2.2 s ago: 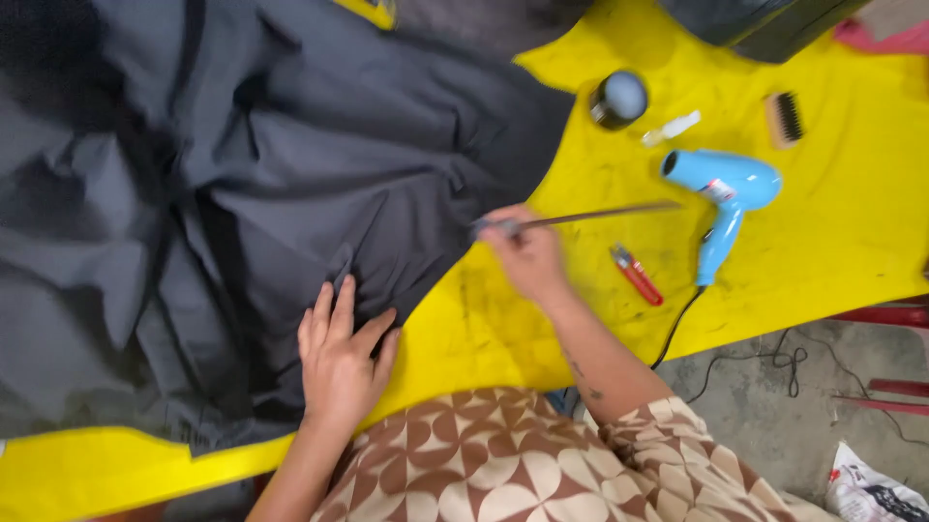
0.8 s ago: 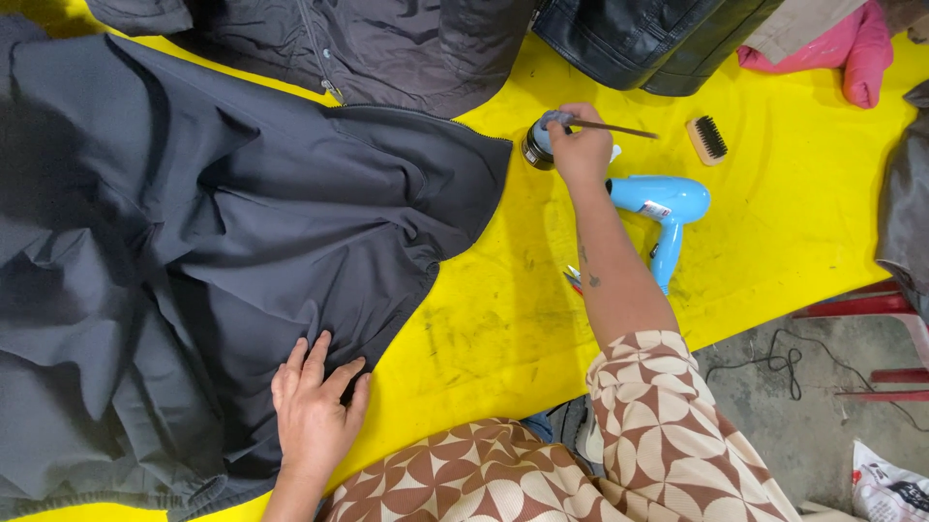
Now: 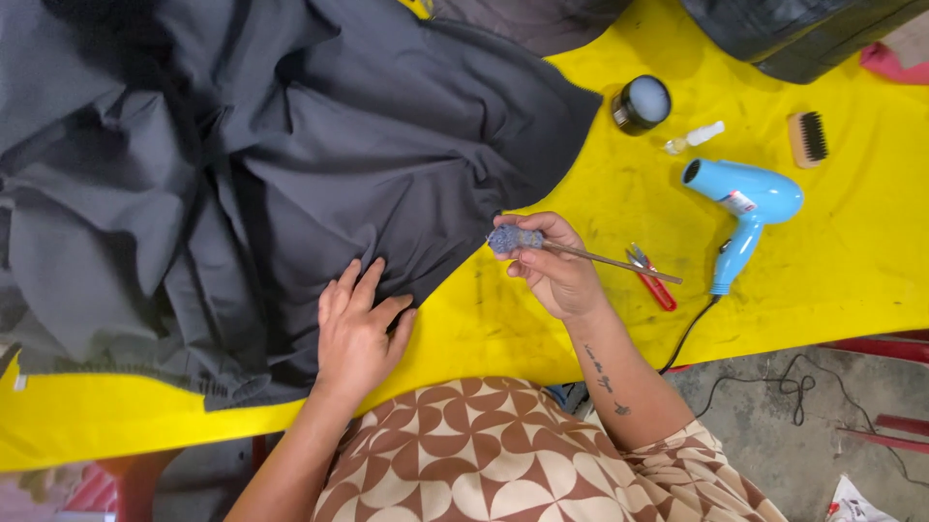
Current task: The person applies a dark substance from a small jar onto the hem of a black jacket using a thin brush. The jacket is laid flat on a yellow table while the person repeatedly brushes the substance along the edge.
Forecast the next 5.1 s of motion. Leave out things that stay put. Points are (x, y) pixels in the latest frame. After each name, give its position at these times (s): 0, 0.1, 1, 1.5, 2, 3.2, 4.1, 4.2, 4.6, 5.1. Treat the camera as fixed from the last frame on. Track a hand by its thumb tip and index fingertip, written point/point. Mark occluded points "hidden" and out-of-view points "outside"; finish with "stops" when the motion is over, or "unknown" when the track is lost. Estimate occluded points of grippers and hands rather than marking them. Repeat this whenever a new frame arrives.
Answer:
thin stick brush with blue-grey cloth tip: (584, 254) (567, 263) (493, 314) (474, 324) (464, 297) (495, 253) (497, 218) (479, 262) (501, 230) (445, 292)
right hand: (519, 254)/(523, 224) (503, 263)/(504, 238) (417, 300)/(420, 292) (424, 302)/(416, 294) (432, 286)/(433, 278) (426, 286)/(445, 278) (436, 250)/(457, 244) (412, 294)/(431, 285) (439, 267)/(458, 260) (425, 298)/(433, 285)

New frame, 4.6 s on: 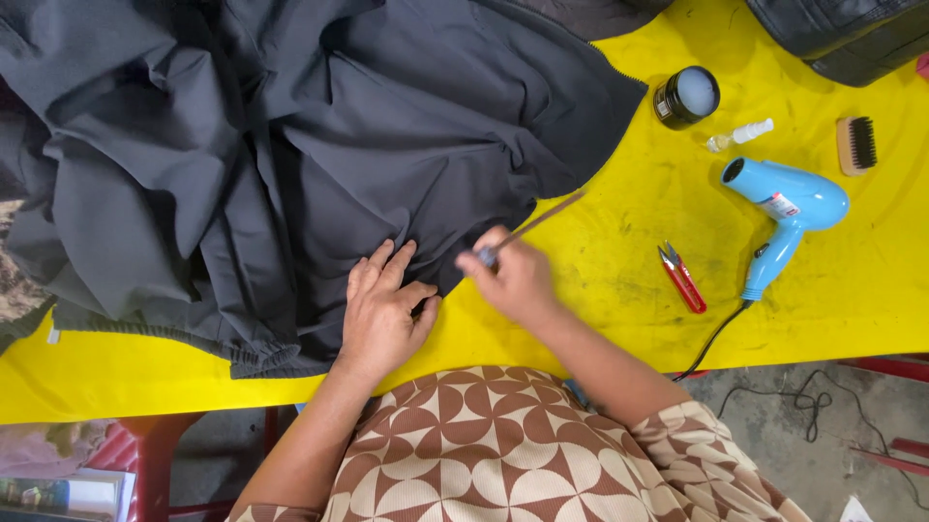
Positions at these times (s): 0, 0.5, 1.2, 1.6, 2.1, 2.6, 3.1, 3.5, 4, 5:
thin stick brush with blue-grey cloth tip: (525, 228) (464, 286) (504, 236) (470, 259) (498, 230) (488, 239) (497, 239) (492, 244) (506, 231) (521, 209)
right hand: (460, 261)/(480, 255) (444, 291)/(452, 278) (461, 254)/(472, 247) (450, 269)/(469, 273) (466, 250)/(478, 240) (457, 258)/(469, 252) (460, 251)/(473, 247) (463, 258)/(475, 255) (474, 248)/(488, 239) (485, 235)/(496, 226)

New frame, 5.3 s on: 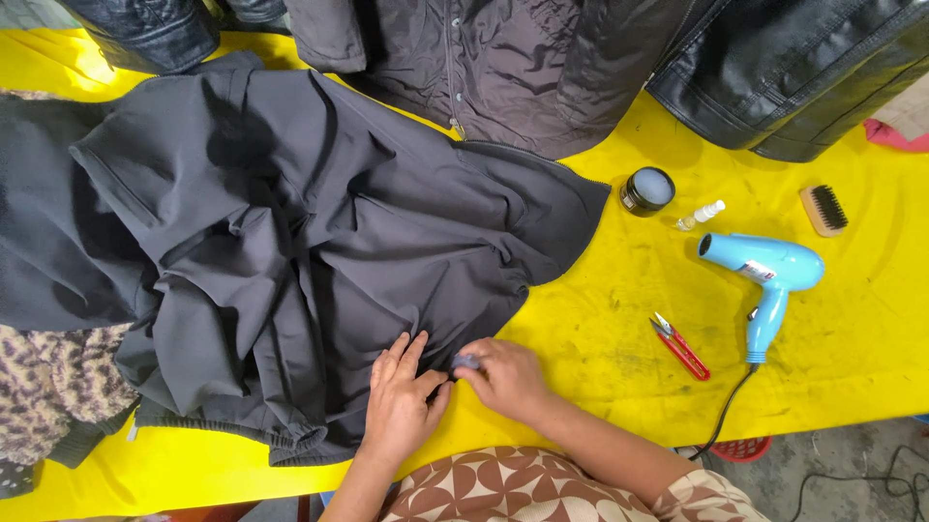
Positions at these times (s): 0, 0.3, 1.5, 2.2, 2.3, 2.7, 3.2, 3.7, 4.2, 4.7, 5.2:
thin stick brush with blue-grey cloth tip: (470, 361) (503, 316) (512, 297) (462, 360) (476, 346) (466, 365) (466, 371) (471, 351) (464, 369) (471, 357) (467, 361)
right hand: (457, 369)/(465, 359) (480, 336)/(485, 330) (485, 317)/(496, 307) (452, 374)/(460, 358) (460, 363)/(473, 356) (453, 376)/(462, 365) (453, 379)/(461, 370) (452, 370)/(461, 362) (452, 378)/(458, 367) (458, 369)/(469, 361) (453, 373)/(465, 361)

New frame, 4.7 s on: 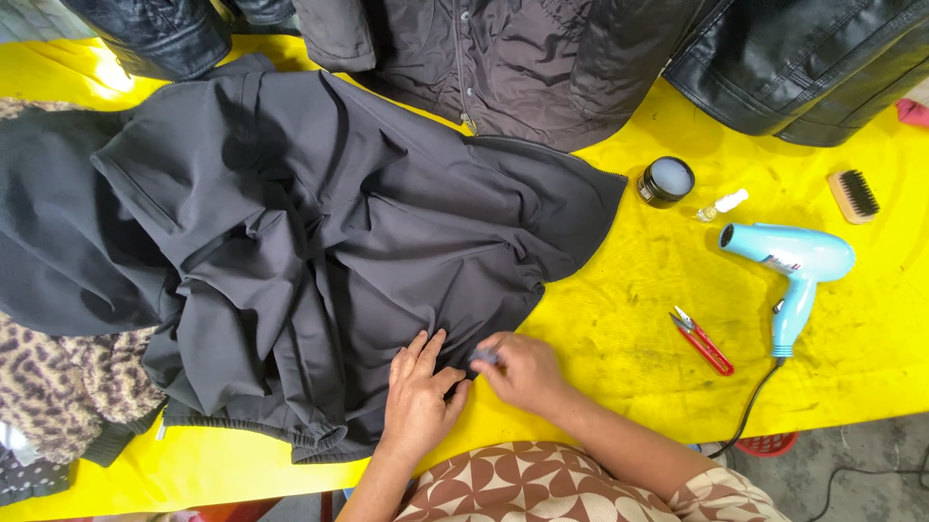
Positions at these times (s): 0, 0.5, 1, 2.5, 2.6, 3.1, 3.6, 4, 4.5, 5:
thin stick brush with blue-grey cloth tip: (488, 352) (484, 356) (483, 359) (516, 321) (524, 307) (524, 305) (514, 312) (539, 302) (538, 286) (538, 292)
right hand: (474, 364)/(485, 356) (470, 369)/(482, 356) (469, 369)/(478, 361) (499, 331)/(506, 326) (504, 322)/(512, 315) (500, 324)/(506, 316) (495, 330)/(502, 322) (512, 319)/(522, 312) (513, 307)/(522, 300) (516, 306)/(531, 304)

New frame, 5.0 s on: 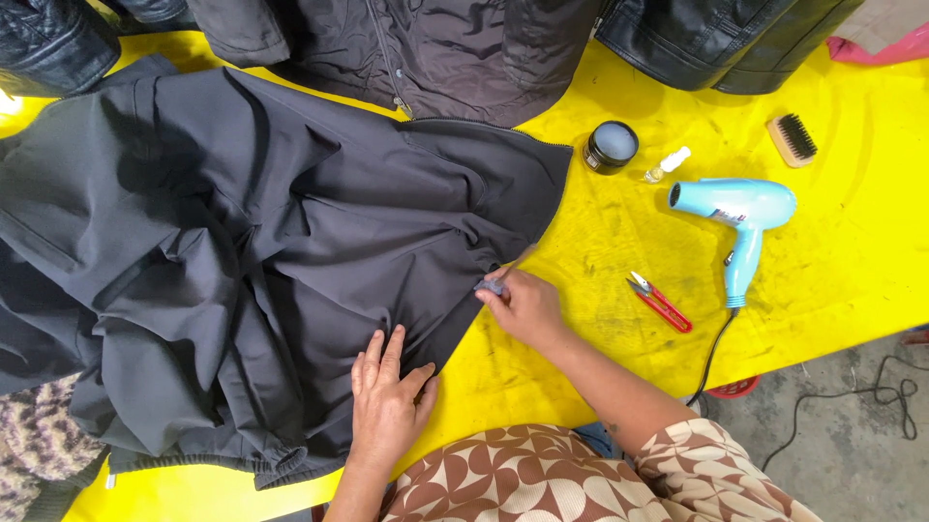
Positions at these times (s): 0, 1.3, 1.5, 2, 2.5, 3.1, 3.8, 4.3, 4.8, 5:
thin stick brush with blue-grey cloth tip: (501, 276) (556, 176) (575, 214) (507, 294) (514, 277) (504, 300) (516, 282) (522, 269) (520, 273) (536, 260)
right hand: (480, 293)/(495, 289) (495, 194)/(500, 184) (503, 224)/(506, 214) (472, 316)/(484, 303) (479, 302)/(491, 297) (467, 322)/(475, 315) (476, 309)/(488, 303) (481, 298)/(496, 292) (479, 303)/(492, 295) (484, 293)/(495, 294)

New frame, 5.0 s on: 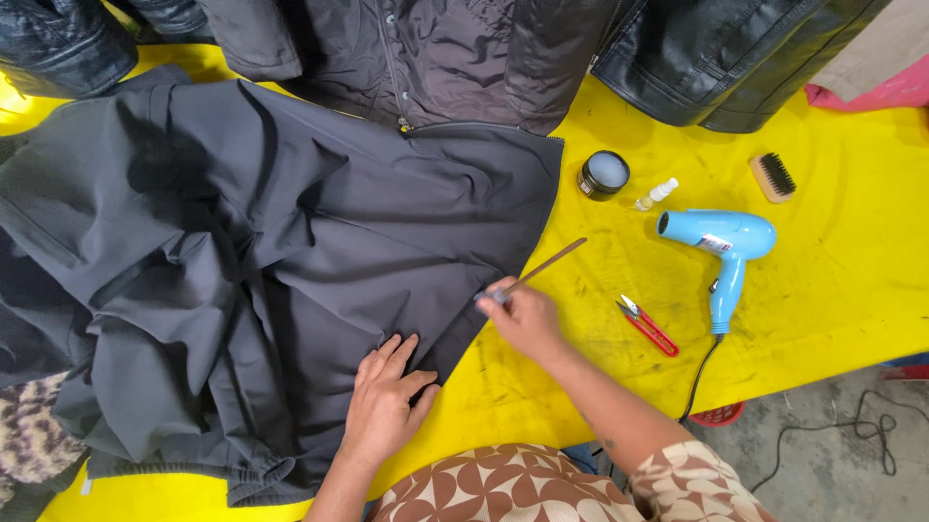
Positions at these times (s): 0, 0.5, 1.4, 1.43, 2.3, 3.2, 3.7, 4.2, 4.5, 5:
thin stick brush with blue-grey cloth tip: (531, 273) (530, 276) (532, 278) (524, 289) (531, 287) (539, 274) (551, 266) (571, 277) (550, 265) (528, 288)
left hand: (434, 386)/(435, 378) (435, 386)/(436, 378) (435, 385)/(438, 376) (435, 385)/(438, 377) (436, 386)/(437, 378) (440, 386)/(439, 375) (439, 388)/(440, 378) (438, 396)/(449, 370) (449, 390)/(456, 366) (445, 386)/(451, 359)
right hand: (481, 301)/(491, 304) (481, 300)/(491, 301) (484, 301)/(497, 307) (481, 308)/(493, 310) (482, 309)/(498, 320) (490, 299)/(502, 295) (499, 288)/(512, 286) (505, 292)/(514, 287) (499, 286)/(512, 287) (483, 311)/(496, 308)

